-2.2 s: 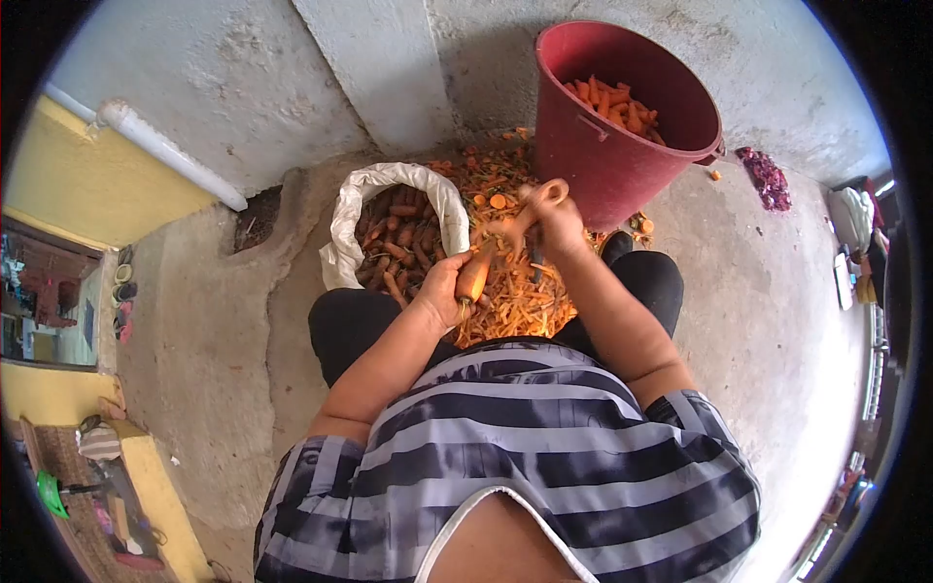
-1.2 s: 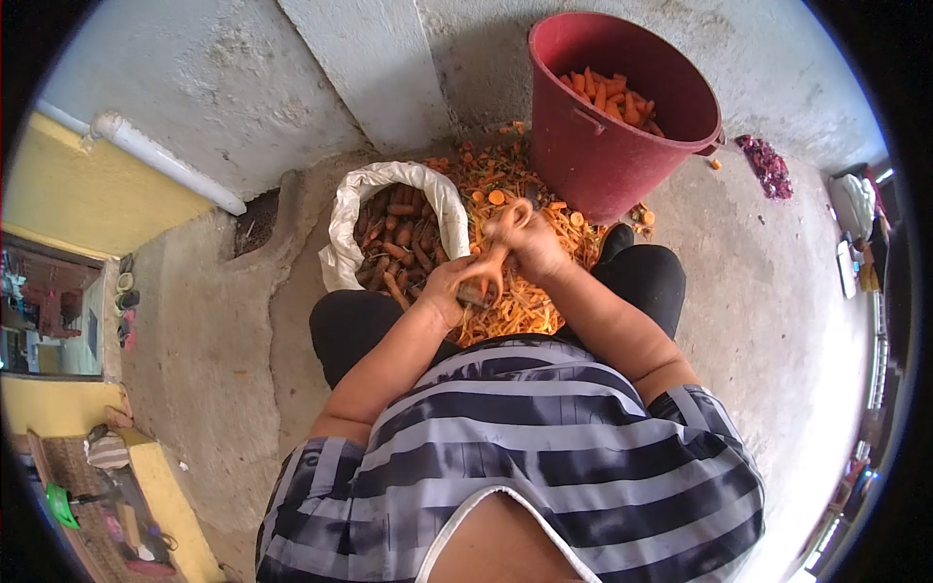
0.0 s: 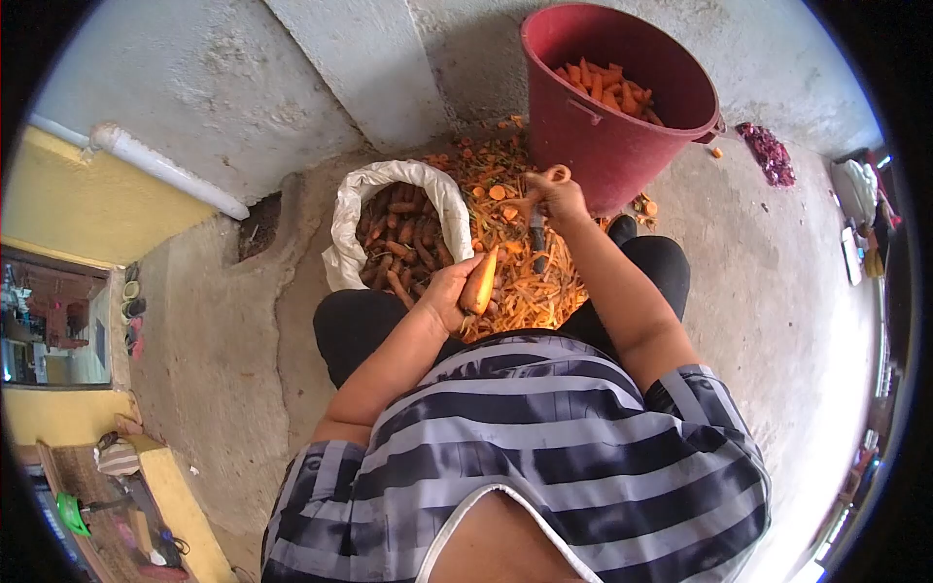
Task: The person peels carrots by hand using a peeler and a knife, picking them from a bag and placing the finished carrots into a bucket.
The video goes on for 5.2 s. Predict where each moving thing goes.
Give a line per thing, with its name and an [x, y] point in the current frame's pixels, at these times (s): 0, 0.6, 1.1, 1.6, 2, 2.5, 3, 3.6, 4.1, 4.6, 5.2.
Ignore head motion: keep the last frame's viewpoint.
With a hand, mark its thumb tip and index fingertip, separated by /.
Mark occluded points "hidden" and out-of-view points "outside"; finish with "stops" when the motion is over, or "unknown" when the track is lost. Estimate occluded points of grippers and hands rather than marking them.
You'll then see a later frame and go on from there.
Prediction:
short tapered carrot: [478, 281] [480, 277] [482, 280] [481, 283] [479, 279] [481, 283] [478, 283] [466, 262] [470, 245] [467, 234] [464, 237]
peach Y-shaped peeler: [535, 195] [546, 194] [541, 197] [534, 198] [501, 238] [500, 246] [491, 257] [481, 248] [524, 201] [529, 208] [529, 208]
large black-handled knife: [536, 233] [536, 233] [536, 233] [536, 233] [536, 233] [536, 233] [536, 233] [536, 233] [536, 233] [536, 233] [473, 189]
left hand: [480, 253]/[499, 262] [477, 250]/[492, 259] [481, 252]/[501, 255] [485, 256]/[505, 260] [479, 252]/[494, 256] [479, 250]/[498, 255] [470, 249]/[490, 249] [457, 241]/[474, 244] [464, 224]/[480, 232] [466, 223]/[471, 227] [471, 242]/[462, 234]
right hand: [530, 174]/[539, 181] [544, 169]/[552, 177] [539, 170]/[545, 180] [529, 177]/[535, 183] [494, 202]/[500, 207] [492, 210]/[497, 218] [481, 226]/[488, 225] [471, 212]/[474, 218] [508, 192]/[515, 202] [527, 237]/[544, 221] [511, 235]/[520, 223]

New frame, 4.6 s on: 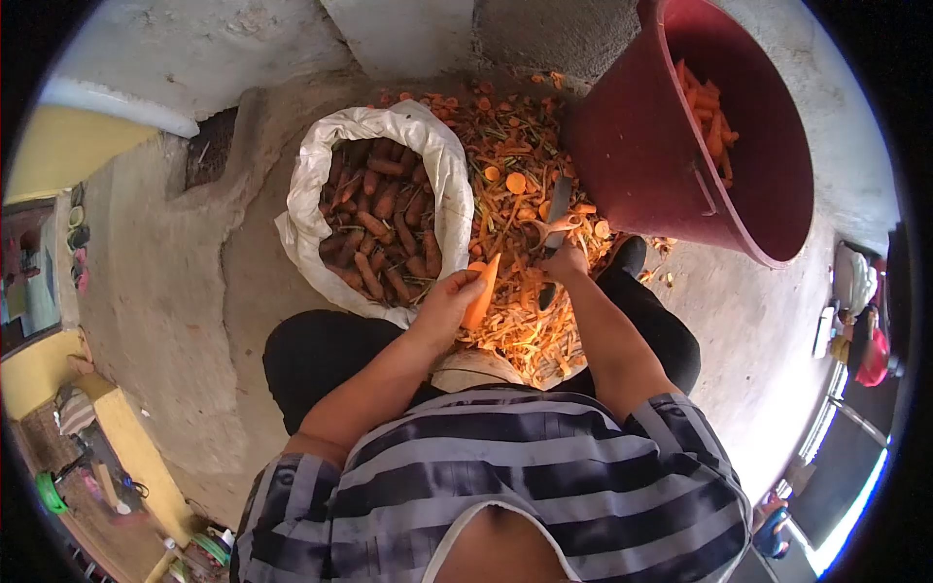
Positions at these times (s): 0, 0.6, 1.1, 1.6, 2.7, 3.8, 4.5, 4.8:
short tapered carrot: [481, 294] [477, 297] [476, 329] [467, 346] [483, 357] [672, 221] hidden hidden
large black-handled knife: [555, 238] [534, 266] [525, 292] [478, 309] [493, 294] [672, 290] [508, 247] [517, 243]
left hand: [486, 284]/[487, 278] [485, 309]/[474, 289] [481, 307]/[484, 304] [468, 318]/[488, 313] [492, 372]/[484, 350] [470, 354]/[449, 322] [355, 263]/[349, 268] [356, 284]/[350, 287]
right hand: [542, 265]/[567, 245] [545, 333]/[561, 317] [526, 341]/[539, 330] [479, 382]/[517, 363] [481, 386]/[527, 341] [706, 265]/[676, 246] [515, 254]/[533, 240] [525, 228]/[531, 210]

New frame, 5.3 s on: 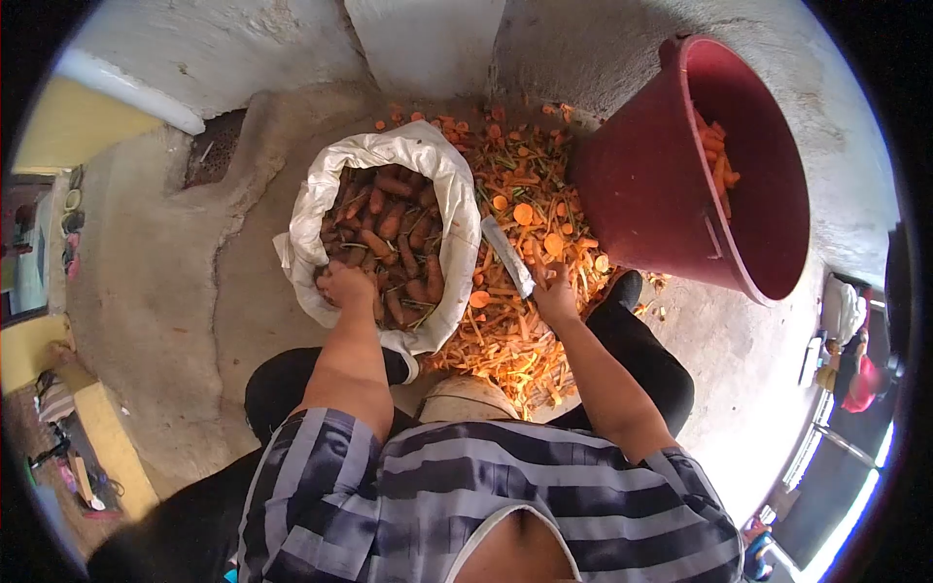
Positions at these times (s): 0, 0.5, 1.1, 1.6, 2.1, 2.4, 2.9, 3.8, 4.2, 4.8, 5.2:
peach Y-shaped peeler: [539, 273] [563, 318] [619, 354] [655, 422] [585, 450] [638, 326] [628, 340] [590, 412] [642, 340] [629, 386] [639, 329]
long thick carrot: hidden [450, 238] [506, 386] [529, 423] [534, 458] [541, 435] [543, 440] [534, 438] [539, 432] [536, 429] [549, 444]
left hand: [353, 271]/[337, 269] [432, 237]/[416, 230] [501, 373]/[522, 369] [528, 408]/[545, 409] [559, 433]/[575, 432] [541, 420]/[558, 426] [545, 426]/[559, 431] [543, 417]/[555, 418] [541, 417]/[560, 424] [541, 412]/[553, 417] [555, 430]/[565, 435]
right hand: [538, 285]/[548, 267] [558, 307]/[553, 316] [625, 364]/[607, 354] [675, 437]/[665, 420] [611, 459]/[605, 437] [646, 330]/[645, 329] [638, 340]/[639, 336] [617, 401]/[612, 396] [662, 335]/[655, 339] [663, 379]/[651, 382] [660, 322]/[651, 327]

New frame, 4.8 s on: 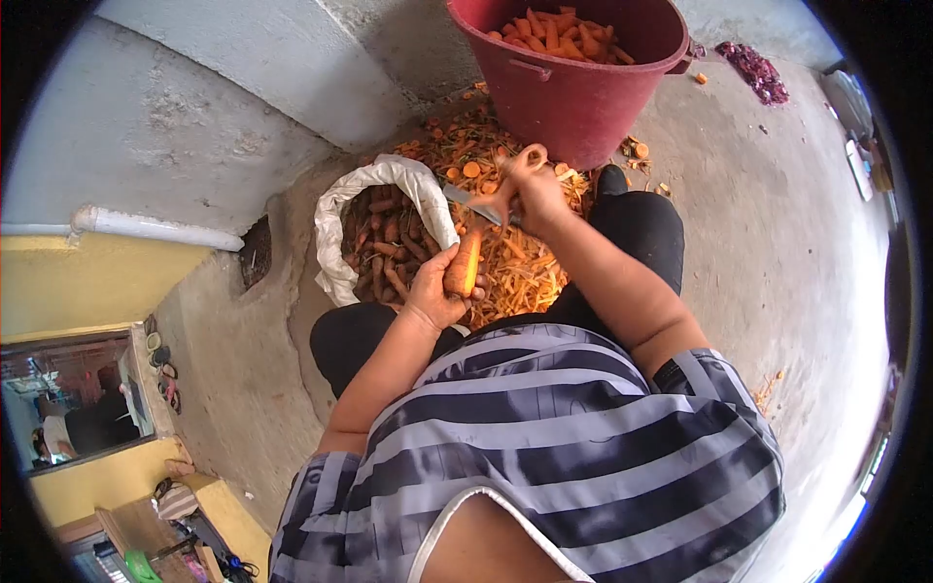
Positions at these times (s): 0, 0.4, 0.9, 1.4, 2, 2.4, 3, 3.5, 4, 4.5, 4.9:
peach Y-shaped peeler: [507, 188] [534, 164] [512, 187] [492, 216] [502, 210] [540, 173] [535, 176] [537, 179] [481, 247] [503, 212] [485, 238]
right hand: [501, 156]/[510, 170] [525, 142]/[532, 153] [498, 168]/[511, 174] [483, 187]/[493, 190] [496, 166]/[504, 178] [540, 148]/[547, 158] [531, 153]/[541, 161] [531, 157]/[540, 166] [471, 212]/[487, 219] [497, 180]/[506, 190] [476, 207]/[483, 208]

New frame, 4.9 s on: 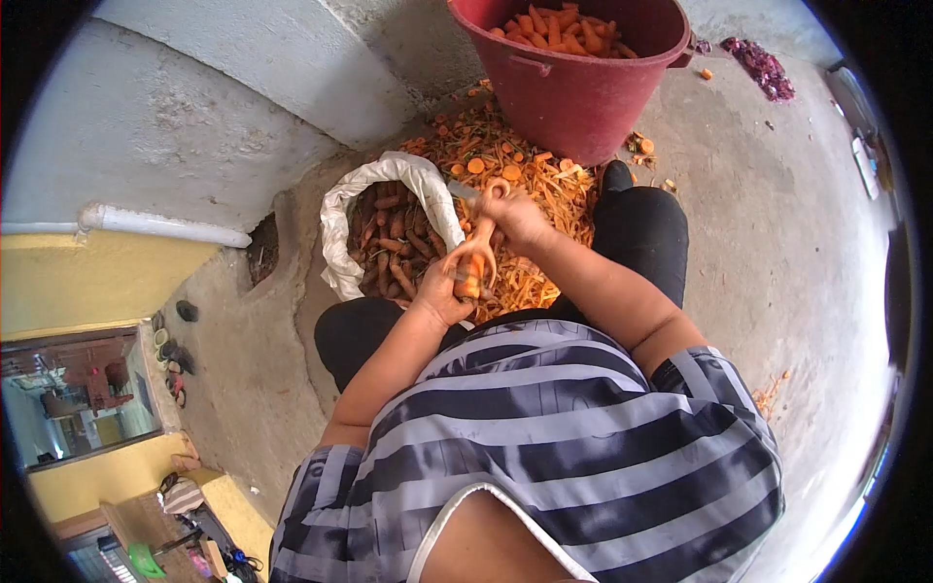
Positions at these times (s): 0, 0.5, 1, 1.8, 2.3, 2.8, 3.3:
peach Y-shaped peeler: [483, 232] [482, 241] [481, 242] [526, 175] [496, 202] [487, 179] [471, 198]
large black-handled knife: [465, 192] [465, 192] [465, 192] [465, 192] [465, 192] [465, 192] [464, 167]
long thick carrot: [469, 271] [468, 273] [470, 274] [474, 272] [469, 269] [452, 261] [440, 235]
left hand: [460, 242]/[480, 248] [460, 244]/[478, 246] [460, 237]/[481, 241] [469, 247]/[487, 256] [463, 243]/[486, 253] [444, 238]/[464, 247] [437, 222]/[446, 221]
right hand: [475, 201]/[483, 203] [466, 209]/[477, 208] [463, 215]/[475, 212] [515, 155]/[523, 156] [487, 171]/[493, 179] [482, 169]/[489, 182] [526, 219]/[523, 204]

